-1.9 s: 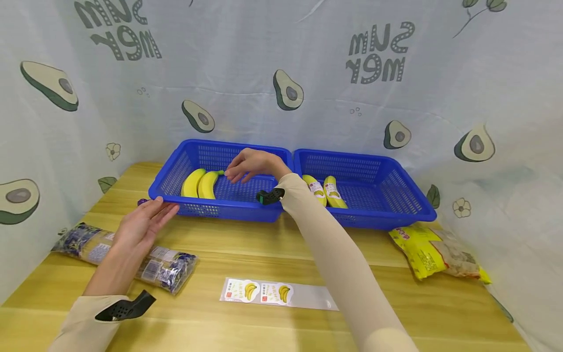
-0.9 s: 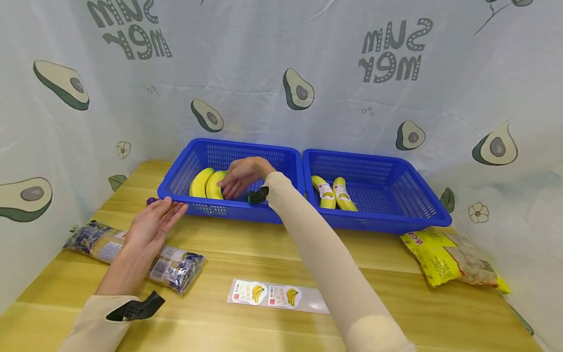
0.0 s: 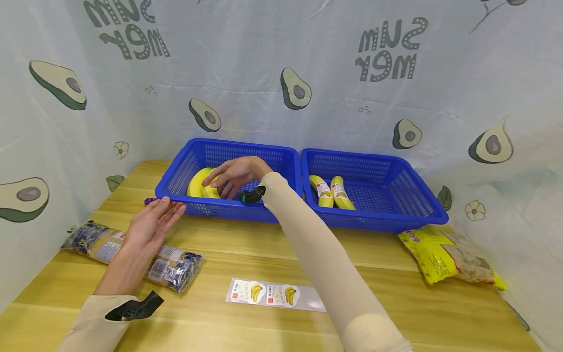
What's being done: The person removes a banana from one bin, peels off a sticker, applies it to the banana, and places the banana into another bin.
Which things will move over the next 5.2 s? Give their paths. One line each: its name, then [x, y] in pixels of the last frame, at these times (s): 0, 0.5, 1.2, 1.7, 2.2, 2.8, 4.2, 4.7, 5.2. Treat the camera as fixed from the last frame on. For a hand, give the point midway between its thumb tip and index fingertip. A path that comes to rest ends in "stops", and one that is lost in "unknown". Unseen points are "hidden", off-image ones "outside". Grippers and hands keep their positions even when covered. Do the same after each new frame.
yellow banana with green stem: [210, 186] [218, 182] [230, 174] [243, 179] [260, 192] [281, 214] [299, 256] stops
left hand: [178, 196] [178, 196] [172, 190] [170, 193] [170, 196] [170, 196] [164, 197] [208, 222] [273, 290]
right hand: [216, 187] [224, 183] [251, 172] [272, 176] [292, 189] [314, 210] [328, 251] stops

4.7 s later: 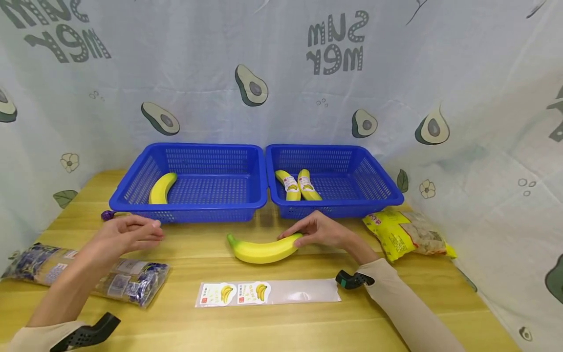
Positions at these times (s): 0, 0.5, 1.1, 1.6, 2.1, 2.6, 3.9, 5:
white banana-print sticker: [253, 292] [253, 292] [253, 292] [265, 293] [275, 286] [273, 282] [276, 280] [272, 277]
long white sticker backing strip: [267, 292] [267, 292] [268, 294] [278, 293] [284, 285] [281, 282] [285, 280] [286, 281]
left hand: [170, 228] [241, 287] [243, 301] [258, 294] [264, 291] [266, 284] [269, 281] [268, 289]
right hand: [298, 243] [298, 245] [296, 244] [295, 240] [286, 255] [273, 280] [282, 275] [286, 270]

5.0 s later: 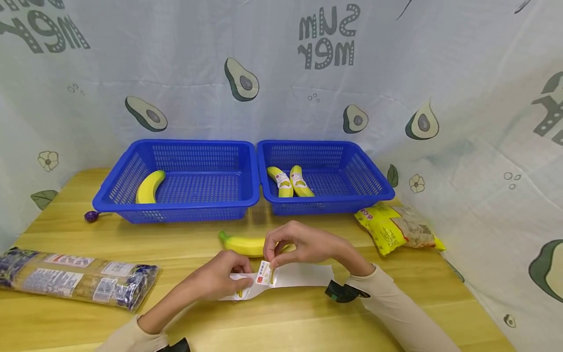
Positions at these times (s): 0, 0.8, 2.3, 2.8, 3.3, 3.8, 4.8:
white banana-print sticker: [267, 275] [273, 275] [267, 263] [262, 247] stops
long white sticker backing strip: [281, 278] [279, 290] [278, 299] stops
left hand: [262, 287] [259, 292] [265, 265] [258, 252] [258, 249] [256, 250] [261, 249]
right hand: [281, 268] [282, 267] [280, 256] [280, 241] [278, 238] [278, 238] [272, 246]

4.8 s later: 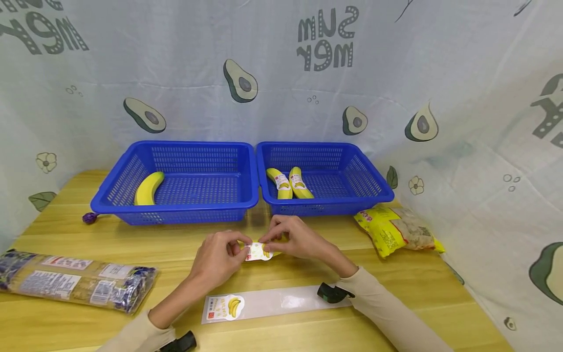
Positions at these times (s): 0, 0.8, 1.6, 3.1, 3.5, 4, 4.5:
yellow banana with green stem: [255, 249] [255, 250] [259, 255] [275, 261] [279, 265] [284, 264] [287, 258]
white banana-print sticker: [259, 251] [258, 251] [256, 255] [271, 263] [275, 266] [278, 265] [282, 259]
left hand: [260, 251] [258, 253] [251, 249] [260, 241] [258, 248] [267, 230] [281, 214]
right hand: [271, 248] [274, 251] [274, 253] [278, 253] [283, 256] [286, 252] [290, 246]

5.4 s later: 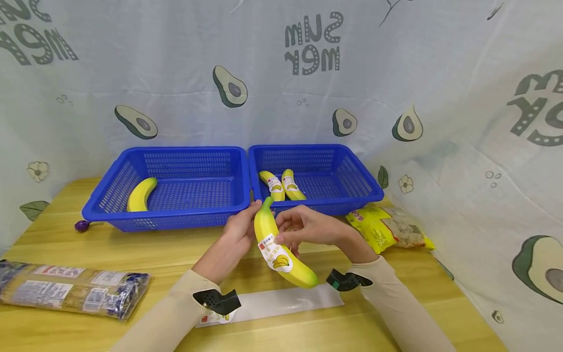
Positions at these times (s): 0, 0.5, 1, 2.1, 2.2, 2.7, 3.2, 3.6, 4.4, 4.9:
yellow banana with green stem: [278, 253] [279, 235] [282, 194] [295, 168] [296, 168] [303, 174] [304, 179] [301, 181] stops
white banana-print sticker: [274, 254] [276, 236] [278, 192] [291, 162] [291, 162] [299, 169] [300, 174] [298, 177] [300, 183] [301, 184]
right hand: [283, 241] [287, 223] [295, 181] [307, 157] [308, 157] [315, 164] [315, 172] [313, 178] stops

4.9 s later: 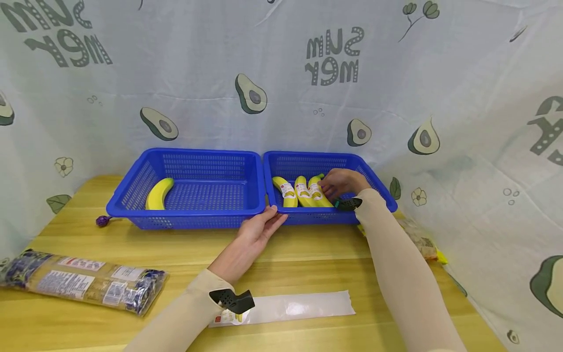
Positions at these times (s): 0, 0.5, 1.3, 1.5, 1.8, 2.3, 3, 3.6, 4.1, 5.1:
yellow banana: [157, 193] [157, 193] [157, 193] [157, 193] [157, 193] [157, 193] [157, 193] [157, 193] [171, 191] [194, 187]
left hand: [284, 208] [285, 209] [280, 236] [267, 240] [233, 233] [185, 223] [135, 210] [127, 208] stops
right hand: [329, 187] [334, 180] [327, 169] [320, 167] [308, 167] [282, 169] [229, 169] [176, 177] [151, 189] [217, 174]

